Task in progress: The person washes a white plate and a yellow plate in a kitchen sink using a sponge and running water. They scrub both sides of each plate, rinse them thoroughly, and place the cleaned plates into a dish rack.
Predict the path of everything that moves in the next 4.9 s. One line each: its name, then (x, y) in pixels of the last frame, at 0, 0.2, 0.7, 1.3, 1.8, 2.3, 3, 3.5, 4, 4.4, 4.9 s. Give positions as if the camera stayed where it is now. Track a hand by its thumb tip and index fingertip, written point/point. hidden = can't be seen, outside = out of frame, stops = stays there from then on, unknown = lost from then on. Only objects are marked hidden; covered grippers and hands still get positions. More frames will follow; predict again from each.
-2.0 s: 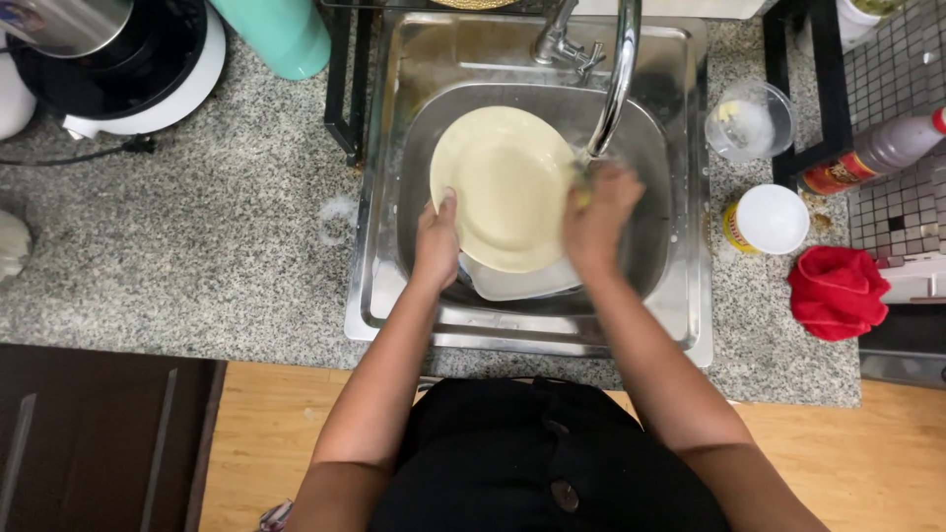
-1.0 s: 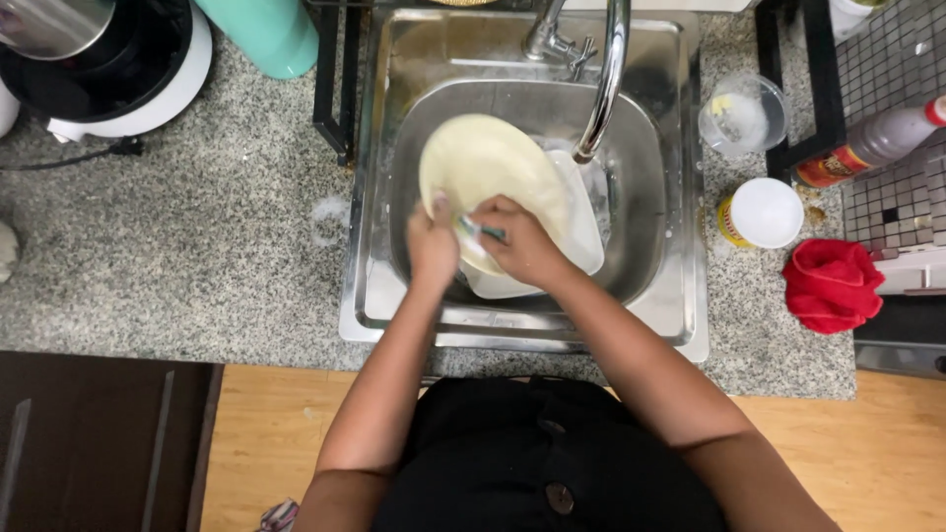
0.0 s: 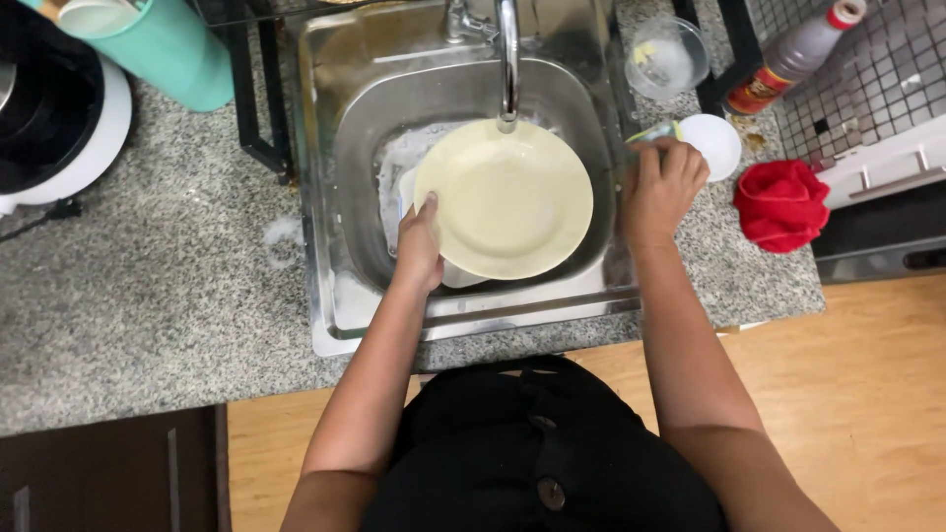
pale yellow round plate: (503, 198) (508, 197) (500, 197) (507, 194) (515, 194) (516, 204) (520, 222) (540, 172) (538, 128) (511, 107) (523, 132)
left hand: (431, 196)/(447, 188) (434, 195)/(450, 188) (435, 193)/(452, 189) (437, 199)/(454, 191) (443, 193)/(457, 184) (444, 204)/(461, 195) (437, 205)/(466, 210) (469, 190)/(490, 190) (480, 178)/(479, 175) (468, 172)/(472, 166) (472, 175)/(476, 166)
right hand: (634, 167)/(635, 153) (634, 172)/(639, 159) (572, 173)/(561, 158) (476, 197)/(468, 150) (465, 209)/(447, 156) (473, 187)/(472, 130) (562, 164)/(561, 154) (598, 102)/(592, 90) (614, 93)/(608, 82) (593, 122)/(598, 109) (579, 123)/(575, 102)

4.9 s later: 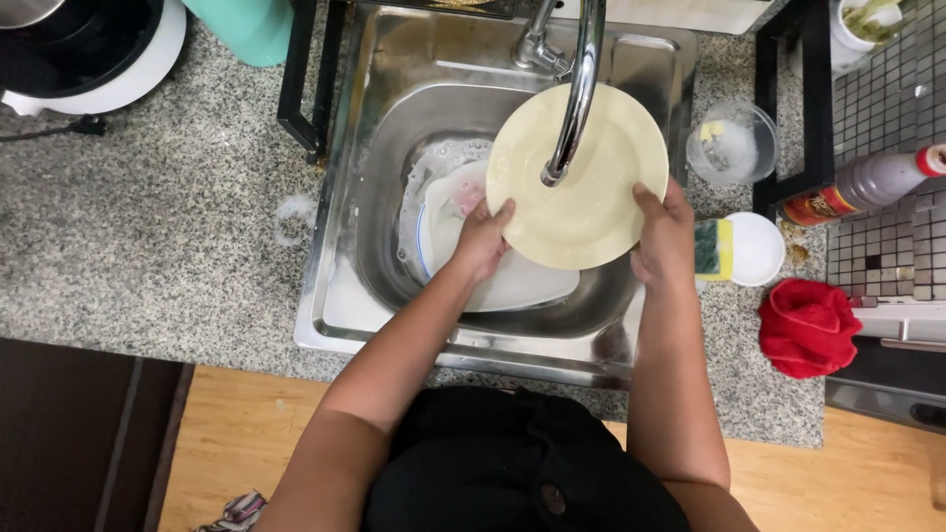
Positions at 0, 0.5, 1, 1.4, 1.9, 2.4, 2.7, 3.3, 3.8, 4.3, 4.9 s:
pale yellow round plate: (576, 176) (575, 173) (575, 161) (562, 166) (554, 160) (549, 144) (568, 150) (485, 144) (470, 145) (469, 144) (479, 134)
left hand: (512, 201)/(519, 193) (510, 202)/(509, 187) (523, 201)/(526, 187) (497, 184)/(500, 172) (497, 194)/(497, 178) (507, 204)/(512, 193) (515, 199)/(519, 188) (467, 215)/(463, 199) (455, 215)/(447, 198) (455, 214)/(449, 198) (468, 204)/(468, 191)
right hand: (636, 187)/(638, 164) (629, 192)/(635, 170) (644, 192)/(642, 173) (629, 193)/(628, 178) (616, 196)/(616, 185) (593, 205)/(594, 191) (595, 200)/(596, 185) (538, 154)/(519, 148) (508, 158)/(500, 154) (527, 156)/(515, 151) (594, 162)/(575, 160)

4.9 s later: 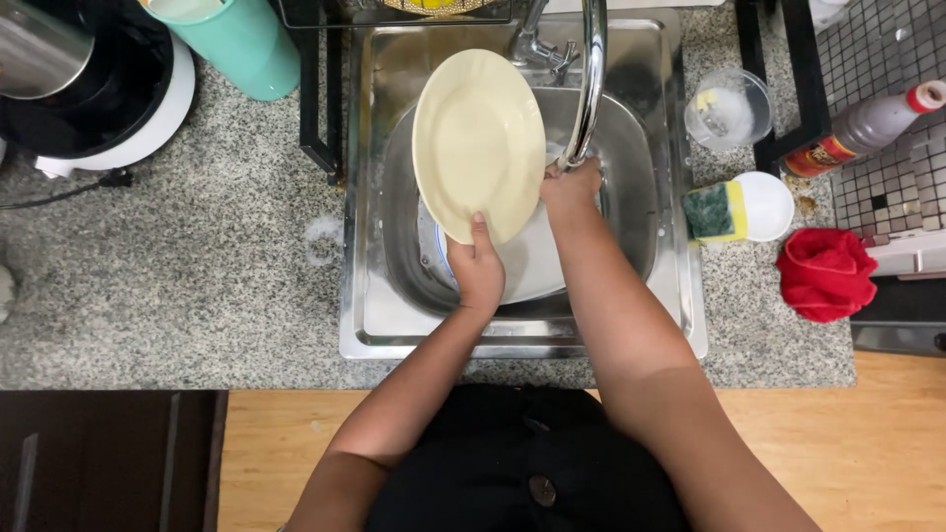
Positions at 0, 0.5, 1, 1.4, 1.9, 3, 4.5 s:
pale yellow round plate: (479, 146) (520, 175) (527, 195) (527, 213) (514, 184) (504, 190) (515, 211)
left hand: (477, 215)/(475, 203) (499, 214)/(502, 208) (483, 209)/(503, 218) (465, 192)/(493, 217) (514, 239)/(478, 207) (506, 240)/(483, 213) (474, 233)/(484, 219)
right hand: (593, 158)/(574, 159) (629, 169)/(609, 183) (593, 193)/(597, 187) (577, 203)/(564, 200) (562, 207)/(559, 198) (561, 205)/(558, 209) (557, 196)/(560, 203)

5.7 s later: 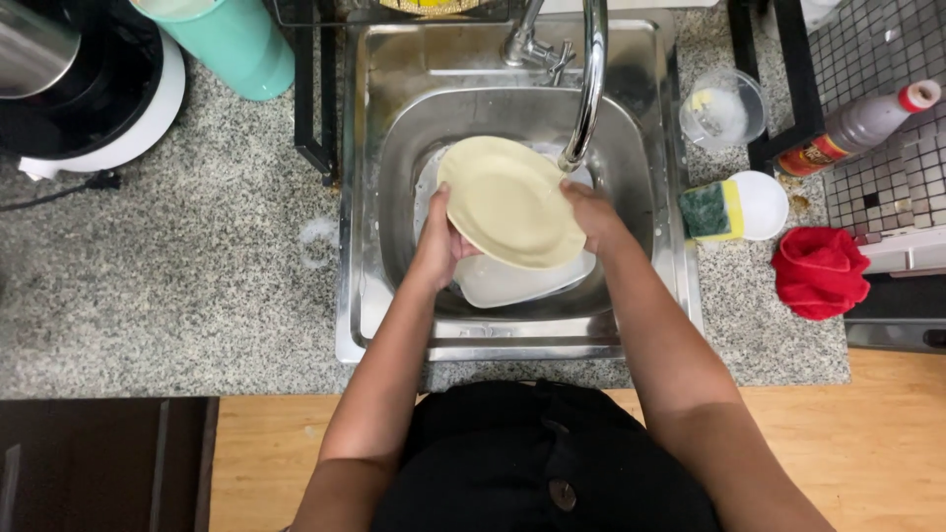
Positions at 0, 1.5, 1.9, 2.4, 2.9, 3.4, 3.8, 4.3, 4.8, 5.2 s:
pale yellow round plate: (511, 201) (493, 193) (509, 209) (494, 187) (509, 210) (502, 194) (509, 204) (508, 223) (541, 207) (568, 184)
left hand: (442, 185)/(483, 190) (475, 231)/(465, 210) (462, 221)/(478, 215) (484, 226)/(472, 205) (470, 233)/(474, 212) (473, 216)/(460, 200) (462, 214)/(466, 204) (459, 231)/(476, 228) (483, 218)/(497, 222) (516, 200)/(520, 204)
right hand: (562, 181)/(550, 186) (535, 206)/(557, 181) (544, 198)/(550, 186) (538, 202)/(541, 196) (545, 198)/(552, 195) (561, 194)/(553, 206) (512, 221)/(521, 187) (540, 215)/(546, 177) (602, 171)/(596, 157) (629, 149)/(631, 126)

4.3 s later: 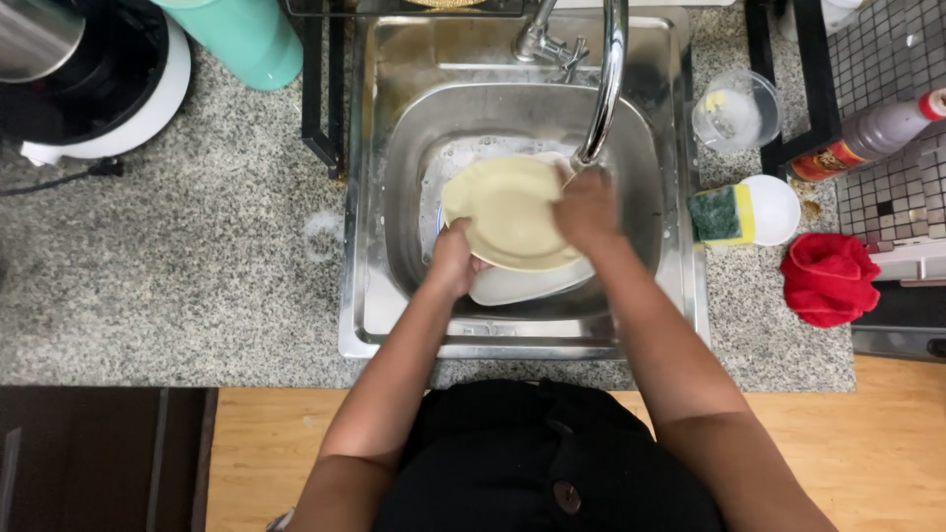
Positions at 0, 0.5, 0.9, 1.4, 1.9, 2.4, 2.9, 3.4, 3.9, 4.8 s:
pale yellow round plate: (516, 213) (550, 198) (579, 176) (599, 168) (553, 171) (522, 188) (525, 199) (527, 189) (516, 203) (536, 188)
left hand: (467, 218)/(483, 216) (490, 206)/(504, 211) (524, 190)/(527, 194) (543, 191)/(547, 198) (481, 172)/(487, 183) (449, 200)/(462, 201) (467, 225)/(453, 206) (471, 225)/(458, 199) (452, 229)/(443, 209) (473, 226)/(468, 204)
right hand: (548, 206)/(556, 168) (614, 163)/(608, 149) (645, 142)/(648, 118) (671, 136)/(674, 111) (629, 178)/(632, 161) (589, 194)/(576, 189) (599, 200)/(590, 192) (575, 214)/(572, 203) (588, 204)/(581, 215) (604, 206)/(595, 212)

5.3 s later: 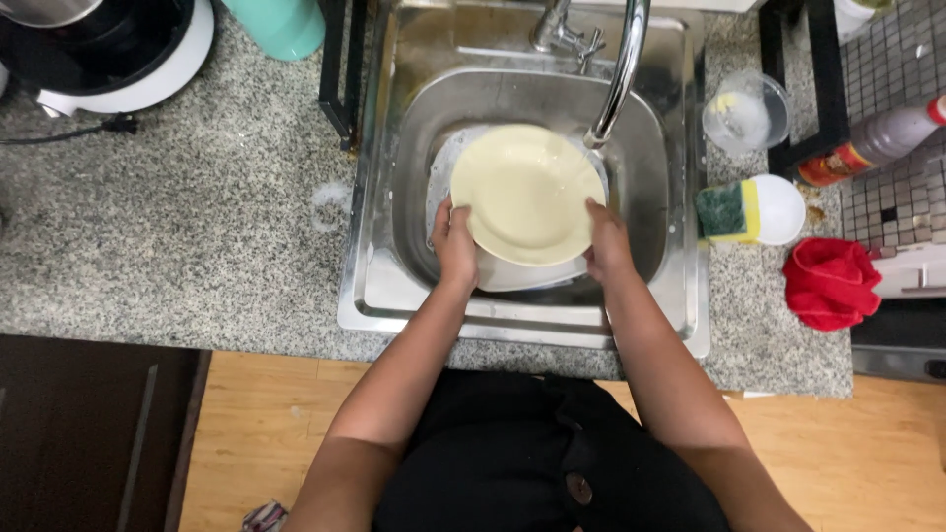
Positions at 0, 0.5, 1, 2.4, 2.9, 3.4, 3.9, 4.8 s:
pale yellow round plate: (528, 195) (563, 204) (536, 203) (557, 209) (567, 190) (540, 218) (604, 194) (593, 183)
left hand: (462, 208)/(463, 193) (495, 218)/(508, 209) (481, 186)/(472, 160) (492, 219)/(490, 213) (509, 181)/(510, 157) (473, 214)/(478, 212) (552, 207)/(559, 210) (563, 146)/(568, 153)
right hand: (591, 199)/(579, 205) (630, 178)/(619, 160) (592, 203)/(586, 198) (622, 189)/(619, 185) (622, 204)/(616, 198) (597, 213)/(593, 208) (651, 198)/(660, 154) (576, 208)/(582, 159)

